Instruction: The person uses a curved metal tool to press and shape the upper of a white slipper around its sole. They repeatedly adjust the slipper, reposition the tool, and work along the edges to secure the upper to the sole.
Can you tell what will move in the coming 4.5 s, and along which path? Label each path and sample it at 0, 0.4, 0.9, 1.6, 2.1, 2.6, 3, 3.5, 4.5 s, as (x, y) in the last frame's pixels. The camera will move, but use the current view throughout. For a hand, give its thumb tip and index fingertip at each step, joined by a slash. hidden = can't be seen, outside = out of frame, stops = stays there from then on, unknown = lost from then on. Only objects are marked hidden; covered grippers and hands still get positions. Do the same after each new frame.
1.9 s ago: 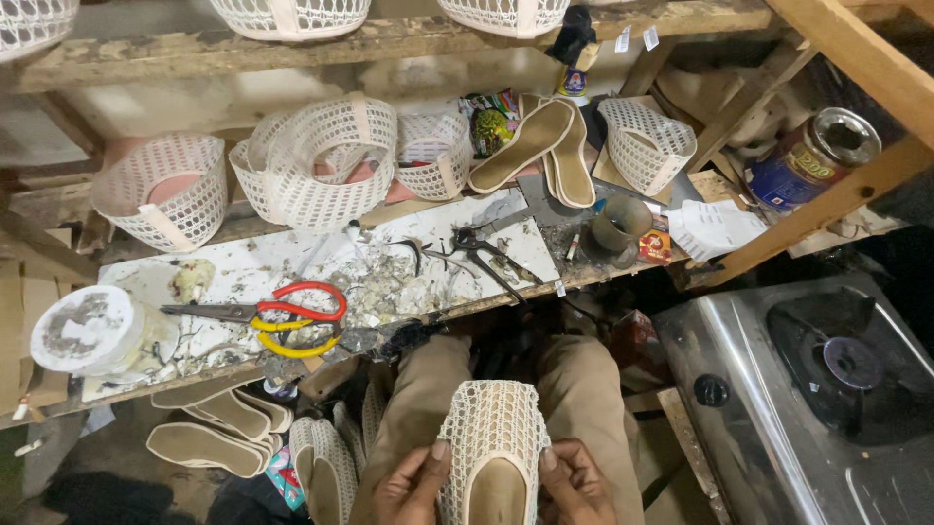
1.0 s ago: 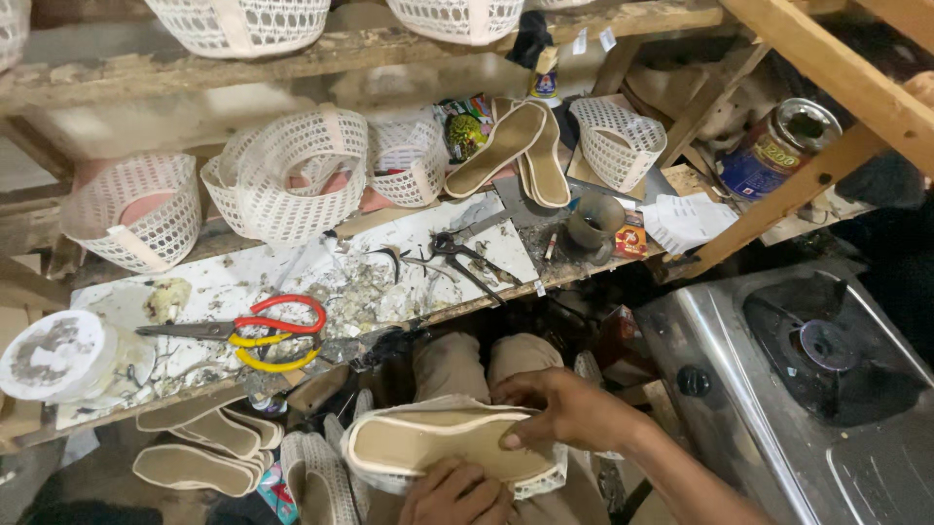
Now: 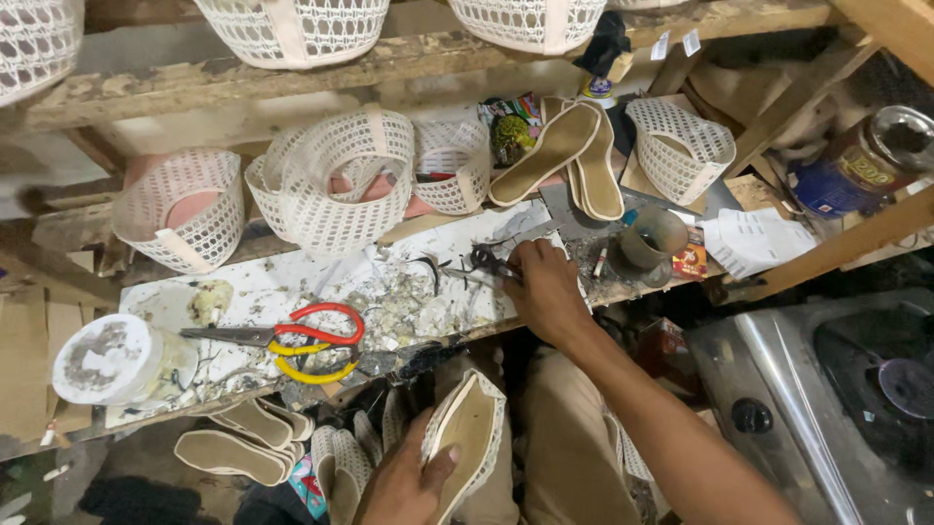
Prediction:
white mesh slipper on a shoe last: (464, 442) (475, 442) (472, 434) (477, 441) (461, 438) (424, 459) (454, 432) (495, 395) (502, 393)
black metal pincers: (496, 264) (504, 407) (477, 434) (493, 438) (472, 446) (459, 453) (454, 465) (501, 453) (502, 442)
left hand: (450, 449)/(433, 403) (462, 468)/(436, 406) (464, 464)/(440, 396) (457, 434)/(442, 415) (448, 449)/(436, 392) (386, 488)/(374, 432) (420, 479)/(416, 441) (460, 458)/(457, 406) (466, 451)/(471, 407)
right hand: (509, 284)/(517, 259) (505, 433)/(517, 420) (518, 467)/(502, 436) (528, 473)/(522, 447) (490, 478)/(489, 449) (452, 474)/(464, 444) (492, 508)/(475, 458) (512, 479)/(521, 469) (531, 479)/(518, 461)

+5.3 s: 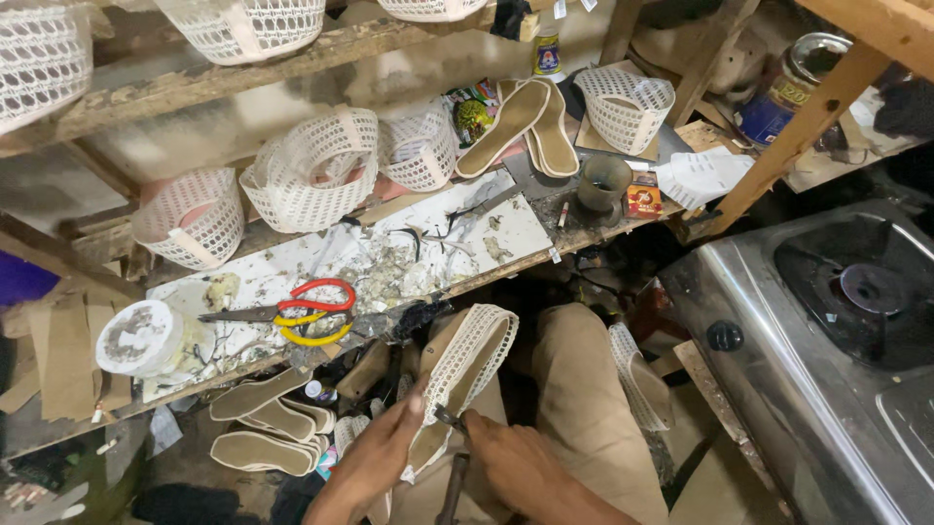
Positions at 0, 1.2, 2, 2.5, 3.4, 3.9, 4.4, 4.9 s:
white mesh slipper on a shoe last: (460, 382) (463, 388) (440, 407) (490, 409) (576, 370) (927, 367) (540, 378) (529, 389)
black metal pincers: (451, 420) (474, 254) (472, 238) (472, 238) (472, 238) (472, 238) (472, 238) (452, 240)
left hand: (420, 401)/(426, 381) (431, 430)/(425, 380) (407, 433)/(413, 395) (449, 446)/(468, 385) (559, 396)/(558, 353) (539, 375)/(547, 363) (544, 333)/(543, 317) (530, 364)/(502, 329)
right hand: (485, 446)/(472, 422) (479, 276)/(493, 259) (465, 358)/(463, 327) (510, 438)/(487, 398) (583, 446)/(625, 397) outside (616, 360)/(603, 345) (458, 257)/(466, 233)

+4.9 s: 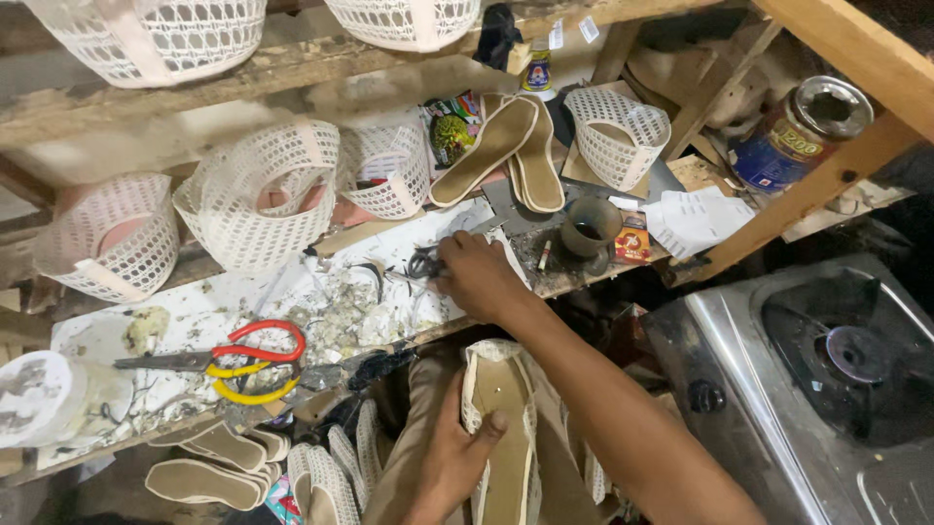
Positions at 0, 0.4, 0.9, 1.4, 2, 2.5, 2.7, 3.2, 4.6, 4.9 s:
white mesh slipper on a shoe last: (504, 435) (515, 437) (544, 451) (552, 471) (549, 466) (532, 461) (548, 473) (529, 463) (525, 469) (537, 482)
black metal pincers: (428, 265) (556, 299) (554, 379) (561, 419) (569, 407) (554, 411) (566, 410) (552, 408) (554, 404) (563, 402)
left hand: (506, 410)/(477, 363) (474, 386)/(480, 375) (514, 386)/(516, 355) (531, 396)/(548, 380) (545, 421)/(540, 383) (523, 405)/(530, 394) (544, 420)/(540, 385) (518, 399)/(520, 384) (516, 391)/(515, 383) (539, 411)/(540, 388)
right hand: (434, 284)/(443, 257) (534, 322)/(541, 300) (582, 414)/(571, 377) (613, 472)/(604, 429) (609, 438)/(606, 412) (597, 435)/(581, 410) (610, 442)/(599, 410) (598, 431)/(577, 405) (594, 436)/(577, 405) (606, 445)/(603, 423)

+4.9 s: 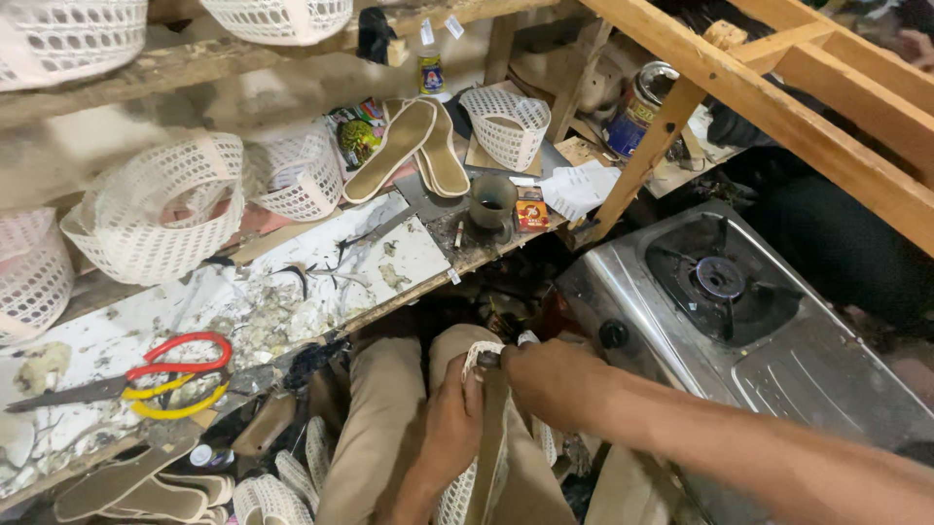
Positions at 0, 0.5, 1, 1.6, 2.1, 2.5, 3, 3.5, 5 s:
white mesh slipper on a shoe last: (482, 440) (478, 446) (472, 447) (449, 441) (397, 397) (410, 438) (347, 415) (364, 424) (347, 416)
black metal pincers: (492, 360) (491, 366) (485, 372) (493, 401) (472, 373) (483, 397) (410, 418) (394, 417) (362, 397)
left hand: (474, 375)/(473, 357) (464, 370)/(465, 348) (458, 364)/(469, 356) (420, 375)/(427, 367) (402, 393)/(384, 357) (436, 440)/(407, 405) (328, 425)/(328, 372) (343, 427)/(356, 384) (341, 401)/(346, 345)
right hand: (535, 390)/(530, 373) (531, 399)/(516, 374) (529, 400)/(518, 376) (463, 420)/(482, 384) (438, 379)/(436, 377) (450, 412)/(450, 431) (404, 451)/(408, 437) (433, 475)/(427, 444) (402, 446)/(398, 429)

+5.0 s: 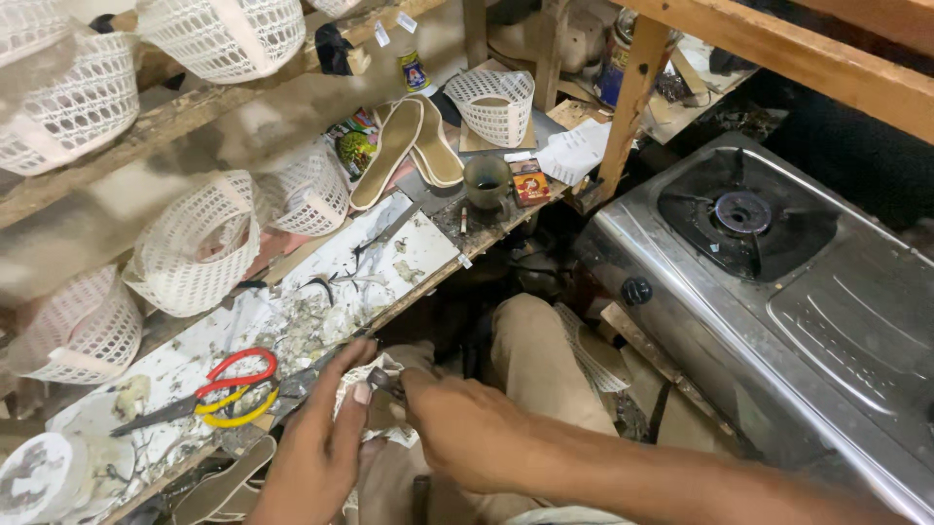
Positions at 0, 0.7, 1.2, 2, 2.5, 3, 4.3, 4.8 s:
white mesh slipper on a shoe last: (374, 401) (357, 406) (370, 411) (350, 432) (371, 434) (364, 445) (375, 432) (382, 431)
black metal pincers: (388, 384) (381, 394) (393, 394) (375, 423) (399, 434) (390, 475) (396, 496) (427, 493)
left hand: (365, 389)/(362, 339) (354, 379)/(370, 366) (367, 401)/(369, 365) (350, 406)/(364, 397) (365, 420)/(373, 406) (360, 467)/(366, 450) (373, 503)/(357, 474) (389, 510)/(372, 481)
right hand: (431, 423)/(427, 408) (416, 426)/(410, 402) (407, 427)/(422, 432) (400, 448)/(397, 432) (399, 466)/(403, 446) (399, 505)/(390, 475) (392, 523)/outside (414, 514)/outside

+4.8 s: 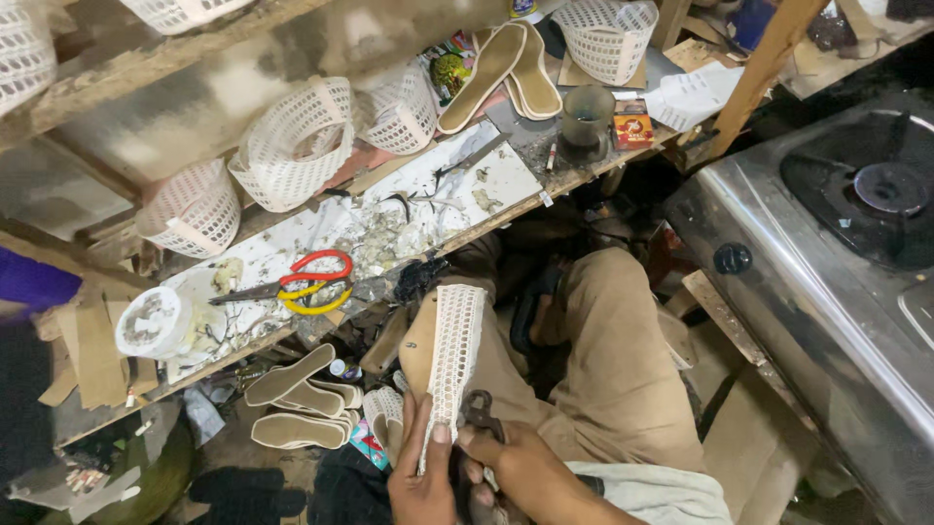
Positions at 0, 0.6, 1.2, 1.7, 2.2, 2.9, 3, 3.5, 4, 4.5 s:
white mesh slipper on a shoe last: (442, 357) (436, 363) (437, 362) (441, 371) (444, 364) (445, 360) (446, 361) (459, 361) (490, 368) (545, 328)
black metal pincers: (480, 420) (485, 404) (472, 413) (440, 429) (450, 425) (450, 410) (449, 411) (472, 237) (458, 190) (458, 190)
left hand: (440, 429)/(426, 401) (423, 441)/(417, 412) (423, 432)/(417, 406) (410, 426)/(414, 399) (434, 430)/(416, 399) (430, 412)/(415, 381) (426, 413)/(413, 387) (445, 415)/(431, 385) (476, 394)/(448, 338) (537, 263)/(533, 239)
right hand: (465, 436)/(472, 463) (466, 415)/(468, 441) (461, 434)/(464, 433) (467, 443)/(465, 427) (477, 447)/(470, 429) (473, 436)/(478, 419) (462, 431)/(472, 422) (468, 266)/(479, 237) (464, 248)/(455, 229) (574, 291)/(553, 295)

